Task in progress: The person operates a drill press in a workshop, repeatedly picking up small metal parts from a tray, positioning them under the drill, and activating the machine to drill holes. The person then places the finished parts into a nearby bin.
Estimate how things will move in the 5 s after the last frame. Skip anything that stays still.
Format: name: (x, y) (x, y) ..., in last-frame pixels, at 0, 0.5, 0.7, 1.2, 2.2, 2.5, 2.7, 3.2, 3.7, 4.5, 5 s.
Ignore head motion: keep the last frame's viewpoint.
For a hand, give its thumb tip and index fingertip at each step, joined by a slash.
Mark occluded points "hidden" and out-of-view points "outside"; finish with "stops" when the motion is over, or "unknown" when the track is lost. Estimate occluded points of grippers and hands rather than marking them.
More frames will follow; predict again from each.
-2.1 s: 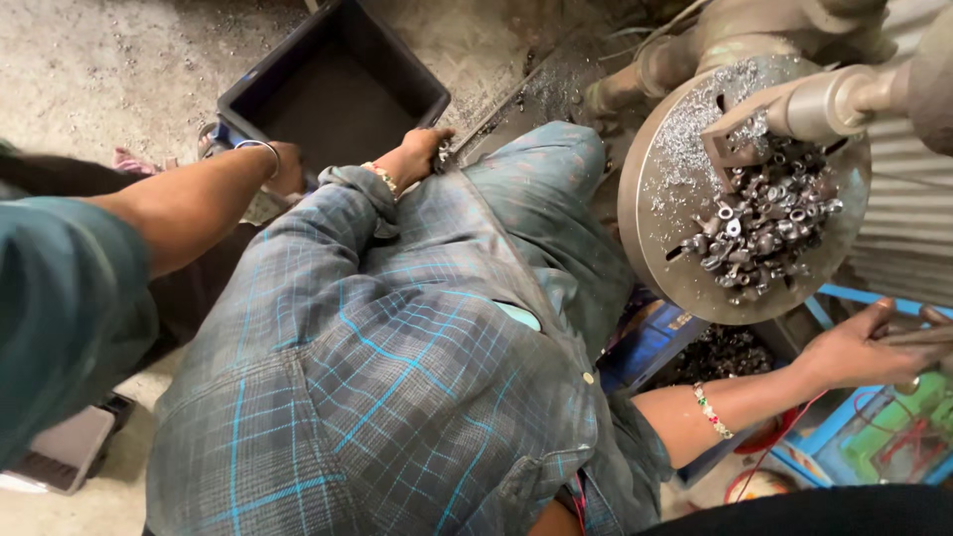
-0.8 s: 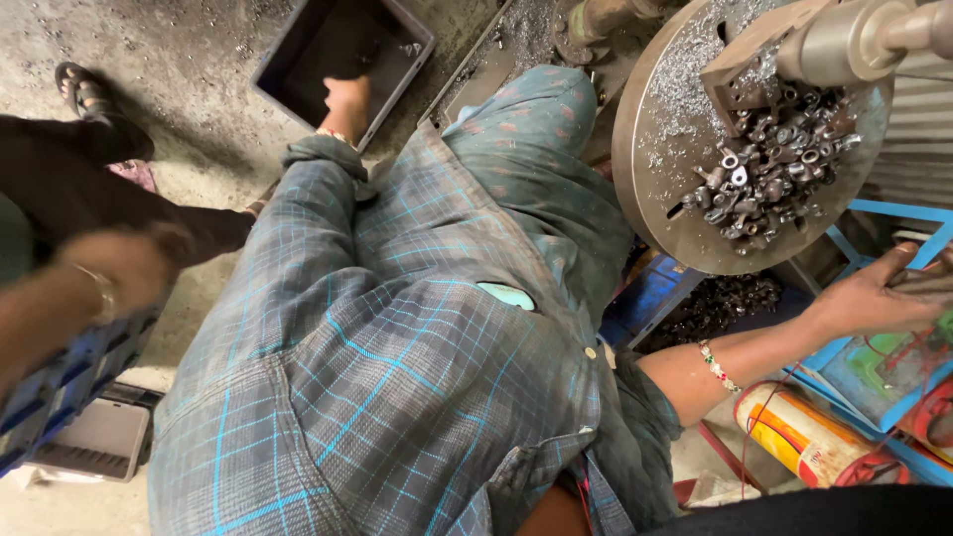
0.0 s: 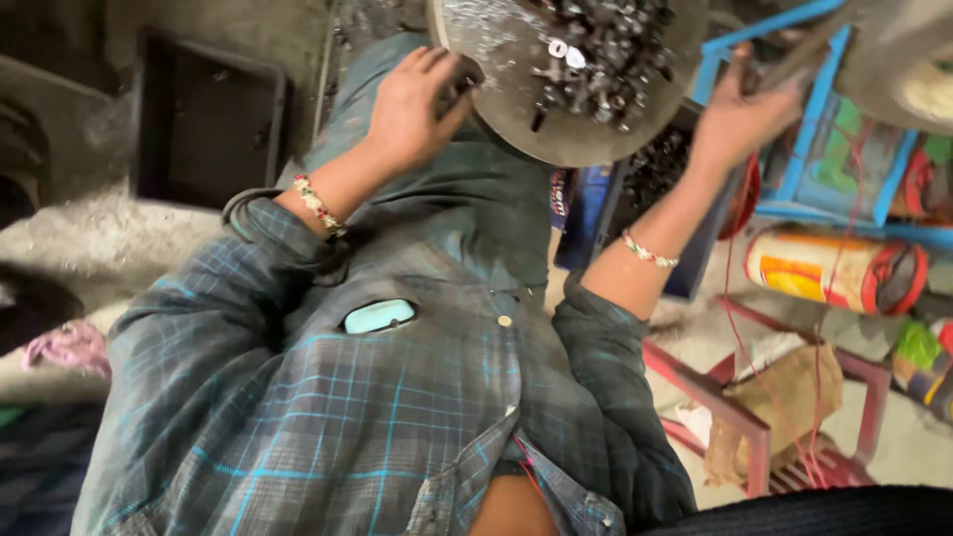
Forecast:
drill press feed lever: (804, 51) (783, 55) (789, 52) (781, 57) (823, 23) (828, 17) (827, 15) (824, 9) (822, 4) (835, 24) (843, 38)
handful of small metal parts: hidden hidden (534, 74) outside outside outside outside outside outside outside outside
left hand: (474, 94)/(471, 72) (528, 97)/(539, 59) (537, 94)/(528, 47) outside outside outside outside outside outside outside outside
right hand: (741, 48)/(789, 41) (731, 41)/(780, 40) (737, 40)/(790, 28) (729, 45)/(763, 41) (728, 58)/(768, 51) (757, 27)/(791, 18) outside outside (743, 50)/(744, 44) unknown

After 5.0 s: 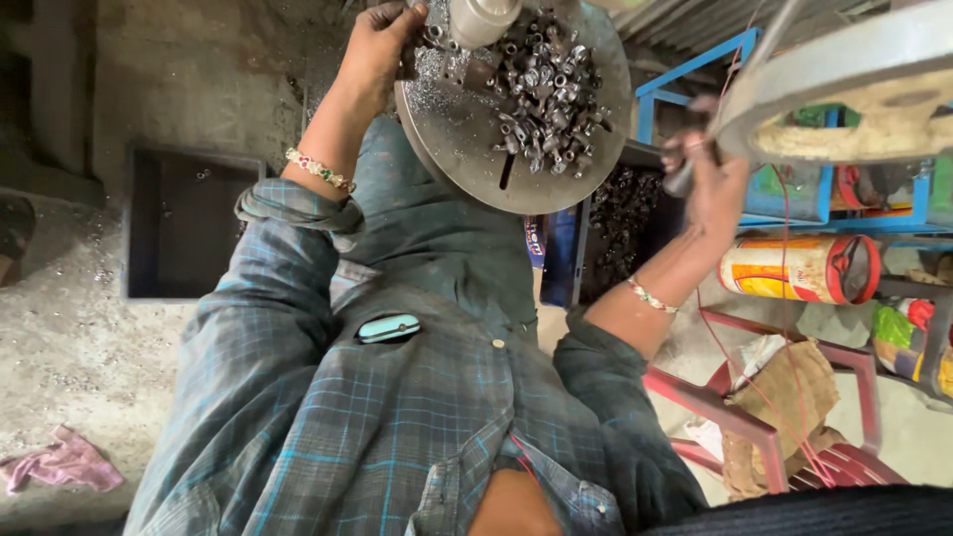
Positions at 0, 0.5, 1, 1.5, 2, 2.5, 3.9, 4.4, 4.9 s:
drill press feed lever: (744, 82) (744, 49) (746, 37) (727, 47) (748, 83) (759, 61) (739, 34) (733, 46) outside
handful of small metal parts: (426, 36) (421, 40) (437, 36) (386, 101) hidden hidden hidden hidden hidden
handful of small metal parts: hidden hidden hidden hidden hidden hidden (404, 38) (422, 44) (430, 48)
left hand: (424, 2)/(425, 25) (408, 30)/(410, 43) (434, 26)/(428, 36) (362, 84)/(365, 87) (216, 287)/(208, 291) (293, 151)/(281, 146) (399, 44)/(388, 34) (414, 51)/(405, 42) (427, 55)/(411, 15)
right hand: (676, 133)/(686, 113) (666, 100)/(694, 85) (667, 82)/(694, 70) (673, 68)/(698, 52) (718, 60)/(750, 59) (692, 80)/(725, 67) (652, 87)/(682, 77) (653, 92)/(681, 82) outside

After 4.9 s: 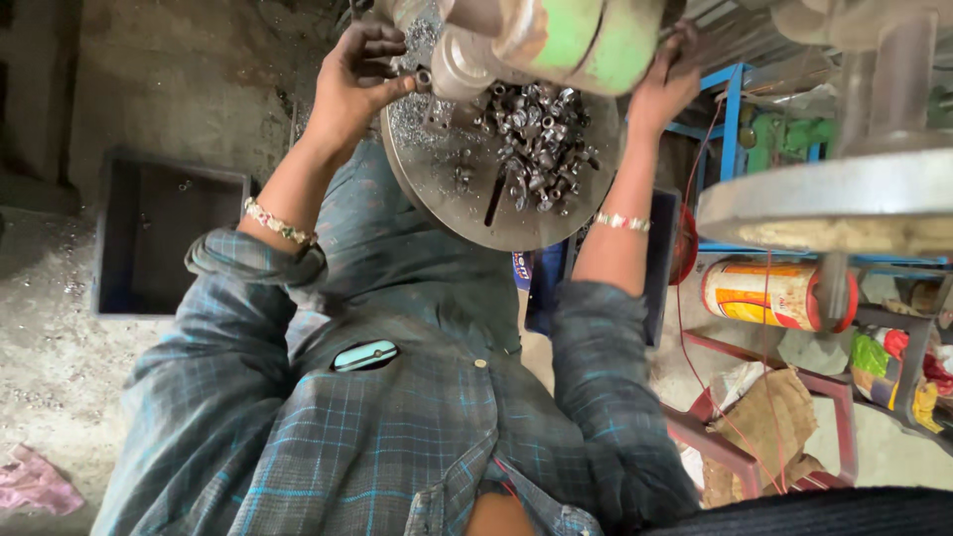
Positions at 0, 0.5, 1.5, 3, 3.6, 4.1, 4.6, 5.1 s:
drill press feed lever: (673, 18) (687, 44) (716, 95) (729, 106) (679, 153) (675, 154) (717, 134) (702, 150)
handful of small metal parts: (418, 79) (419, 74) (398, 74) (421, 74) (413, 70) (407, 68) hidden hidden
left hand: (416, 85)/(401, 46) (408, 74)/(405, 60) (381, 60)/(384, 76) (420, 53)/(420, 67) unknown

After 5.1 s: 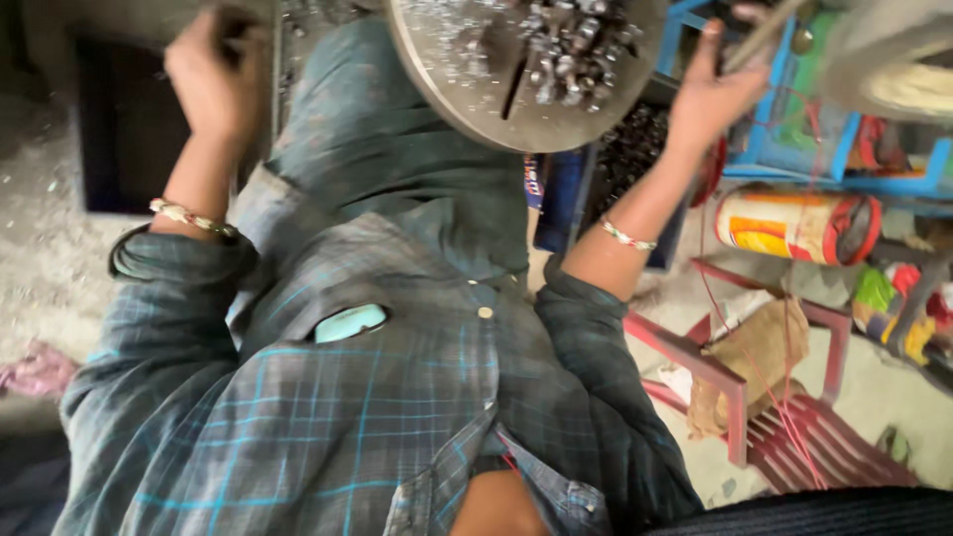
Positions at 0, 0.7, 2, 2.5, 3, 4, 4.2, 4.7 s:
drill press feed lever: (762, 33) (738, 45) hidden outside outside outside outside (759, 30)
left hand: (260, 42)/(249, 30) (416, 15)/outside outside outside outside outside outside outside
right hand: (714, 22)/(743, 14) (702, 23)/(736, 14) outside outside (713, 20)/(713, 15) outside (706, 27)/(707, 16) (711, 30)/(733, 20)

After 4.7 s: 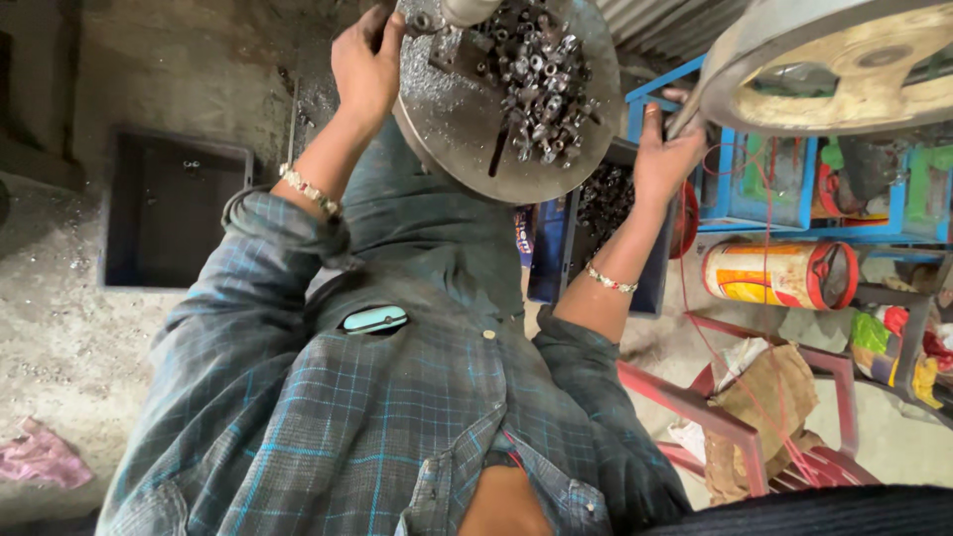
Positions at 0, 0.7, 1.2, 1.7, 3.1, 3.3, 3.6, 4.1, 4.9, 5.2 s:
drill press feed lever: (691, 104) (738, 72) (705, 109) hidden (731, 67) (737, 66) (759, 25) (750, 42) (738, 68) (696, 15)
handful of small metal parts: hidden hidden hidden (501, 118) (412, 21) (412, 38) (419, 43) (428, 19) (421, 23) (425, 32)
left hand: (396, 6)/(389, 11) (257, 120)/(234, 128) unknown
right hand: (653, 106)/(669, 98) (666, 103)/(681, 98) (666, 98)/(691, 97) unknown

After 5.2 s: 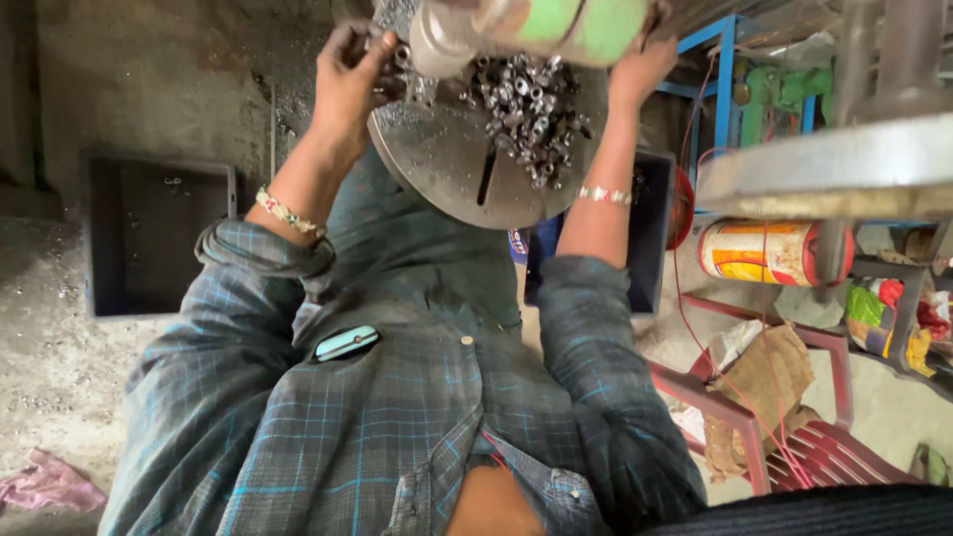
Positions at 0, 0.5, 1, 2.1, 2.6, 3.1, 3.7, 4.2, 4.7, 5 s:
drill press feed lever: (652, 22) (647, 8) (669, 135) (695, 123) hidden hidden (670, 114) (706, 79) (716, 73) (716, 73)
handful of small metal parts: hidden hidden hidden hidden hidden (531, 128) (523, 141) (347, 68) (379, 58) (387, 58)
left hand: (389, 39)/(382, 49) (387, 28)/(385, 41) (383, 0)/(385, 19) unknown
right hand: outside outside (638, 119)/(661, 103) (674, 97)/(684, 120) unknown

